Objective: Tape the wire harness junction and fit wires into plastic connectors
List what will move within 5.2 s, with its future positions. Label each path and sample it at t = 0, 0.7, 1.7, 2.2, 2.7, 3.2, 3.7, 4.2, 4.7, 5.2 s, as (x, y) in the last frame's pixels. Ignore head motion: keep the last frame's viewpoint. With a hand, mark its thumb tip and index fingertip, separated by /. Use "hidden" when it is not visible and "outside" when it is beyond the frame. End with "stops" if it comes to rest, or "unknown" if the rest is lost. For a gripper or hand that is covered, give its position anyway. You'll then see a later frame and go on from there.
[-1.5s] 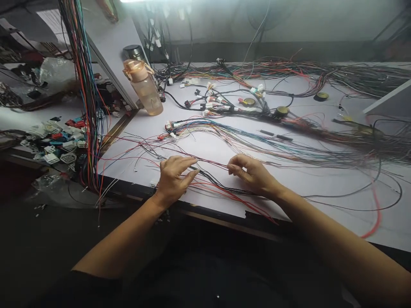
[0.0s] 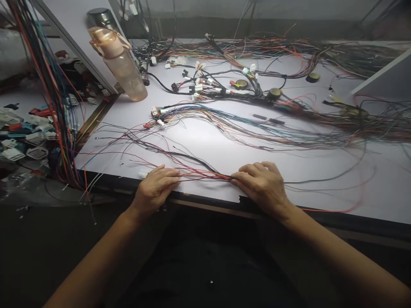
red and black wire harness: (222, 176) (210, 177) (210, 173) (209, 172) (208, 172) (205, 173) (205, 172) (205, 172) (204, 171) (206, 169)
left hand: (177, 184)/(182, 181) (167, 188)/(168, 177) (169, 184)/(168, 183) (170, 184)/(168, 183) (168, 183)/(166, 182) (170, 183)/(169, 183) (172, 184)/(170, 185) stops
right hand: (234, 179)/(234, 178) (181, 179)/(184, 182) (183, 181)/(185, 183) (183, 181)/(187, 184) (183, 183)/(188, 185) (184, 184)/(183, 186) (184, 185)/(183, 187) (186, 185)/(183, 189) (184, 187)/(181, 188) (184, 186)/(185, 184)

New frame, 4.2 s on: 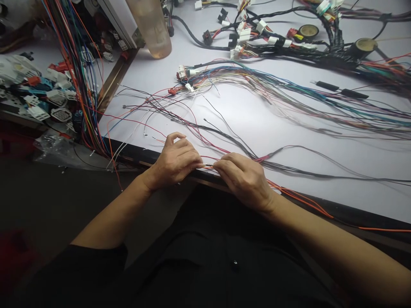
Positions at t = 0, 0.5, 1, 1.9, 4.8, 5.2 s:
red and black wire harness: (247, 153) (246, 152) (248, 149) (248, 153) (257, 154) (250, 148)
long white plastic connector housing: hidden hidden hidden hidden outside (202, 158)
left hand: (203, 164)/(200, 164) (203, 164)/(200, 164) (201, 165)/(202, 162) (196, 167)/(202, 166) (205, 151)/(197, 144) (176, 146)/(197, 148)
right hand: (221, 166)/(216, 169) (218, 168)/(214, 169) (217, 166)/(218, 165) (219, 169)/(215, 171) outside/(318, 4) (216, 166)/(210, 168)

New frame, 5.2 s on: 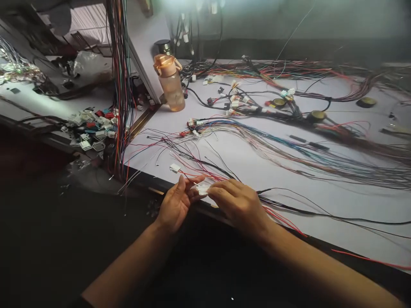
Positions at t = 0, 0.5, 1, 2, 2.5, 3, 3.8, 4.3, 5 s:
red and black wire harness: (239, 182) (237, 183) (237, 184) (235, 190) (236, 186) (237, 186) stops
left hand: (184, 176)/(200, 179) (196, 186)/(200, 177) (198, 188)/(201, 182) (196, 188)/(194, 183) (197, 189)/(195, 186) (197, 185)/(194, 182) (197, 186)/(194, 185) (201, 192)/(195, 185) (203, 193)/(197, 185)
right hand: (213, 194)/(208, 196) (217, 190)/(210, 184) (207, 191)/(199, 187) (210, 199)/(203, 190) (212, 187)/(208, 185) (209, 194)/(218, 205) (208, 198)/(217, 210) (210, 198)/(217, 211) (210, 199)/(208, 195)

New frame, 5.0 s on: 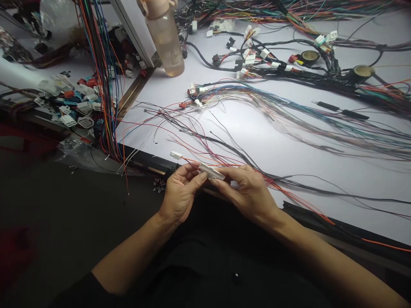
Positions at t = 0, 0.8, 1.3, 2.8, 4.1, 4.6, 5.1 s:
red and black wire harness: (252, 168) (255, 170) (257, 171) (258, 172) (259, 171) stops
left hand: (208, 174)/(201, 165) (207, 169)/(200, 163) (210, 170)/(201, 165) (212, 171)/(203, 166) (218, 175)/(217, 167) (220, 175)/(217, 169) (212, 163)/(218, 168)
right hand: (216, 180)/(213, 176) (219, 184)/(211, 170) (222, 181)/(216, 175) (225, 180)/(226, 187) (226, 176)/(226, 186) (224, 178)/(227, 187) (228, 176)/(230, 189)

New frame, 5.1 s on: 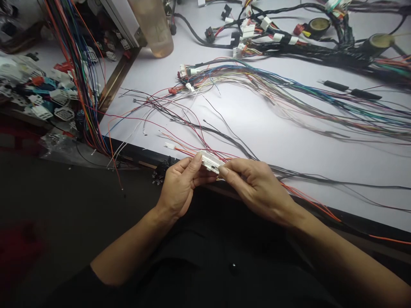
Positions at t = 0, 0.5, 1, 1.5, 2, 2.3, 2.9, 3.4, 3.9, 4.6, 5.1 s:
red and black wire harness: (259, 163) (259, 163) (257, 164) (260, 163) (261, 164) (261, 164) (259, 163) (259, 167) (266, 160) (264, 161) (271, 160)
left hand: (203, 156)/(211, 160) (204, 159)/(212, 163) (200, 156)/(210, 160) (203, 159)/(209, 163) (204, 159)/(212, 164) (204, 161)/(212, 166) (207, 159)/(210, 165) (203, 156)/(212, 164) (207, 153)/(211, 156) (210, 151)/(219, 155) (219, 156)/(216, 150)
right hand: (222, 169)/(224, 183) (221, 172)/(225, 184) (221, 173)/(226, 181) (221, 174)/(230, 187) (218, 175)/(217, 173) (219, 175)/(217, 180) (211, 181)/(217, 161) (218, 176)/(215, 165) (214, 168)/(211, 158) (215, 171)/(209, 161) (218, 168)/(205, 165)

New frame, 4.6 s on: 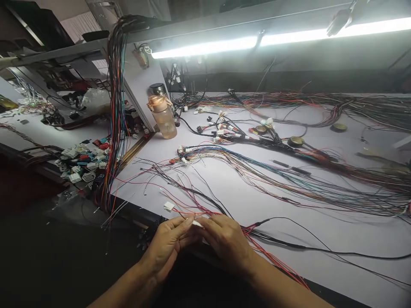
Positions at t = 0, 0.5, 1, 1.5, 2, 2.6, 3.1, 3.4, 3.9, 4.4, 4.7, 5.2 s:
red and black wire harness: (236, 225) (237, 224) (238, 223) (235, 220) (232, 220) (234, 219) (230, 212) (232, 202) (234, 210) (236, 216) (232, 215) (232, 215)
long white plastic connector housing: (198, 223) (200, 223) (200, 221) (198, 221) (198, 219) (195, 223) (198, 232) (193, 230) (191, 220) (191, 227) (186, 226) (186, 226)
left hand: (194, 215)/(203, 217) (199, 221)/(201, 213) (203, 226)/(197, 215) (197, 223)/(193, 215) (198, 220)/(196, 221) (179, 215)/(183, 222) (192, 233)/(198, 224) (184, 229)/(191, 226) (194, 223)/(201, 215) (192, 229)/(202, 220) (200, 196)/(207, 189) (210, 156)/(218, 146)
right hand: (199, 233)/(196, 223) (200, 231)/(191, 227) (200, 228)/(191, 216) (199, 226)/(209, 236) (199, 224)/(212, 235) (202, 226)/(202, 225) (206, 221)/(206, 212) (214, 196)/(215, 191) (224, 228)/(219, 213) (227, 203)/(227, 200) (243, 188)/(240, 175) (242, 188)/(240, 176)

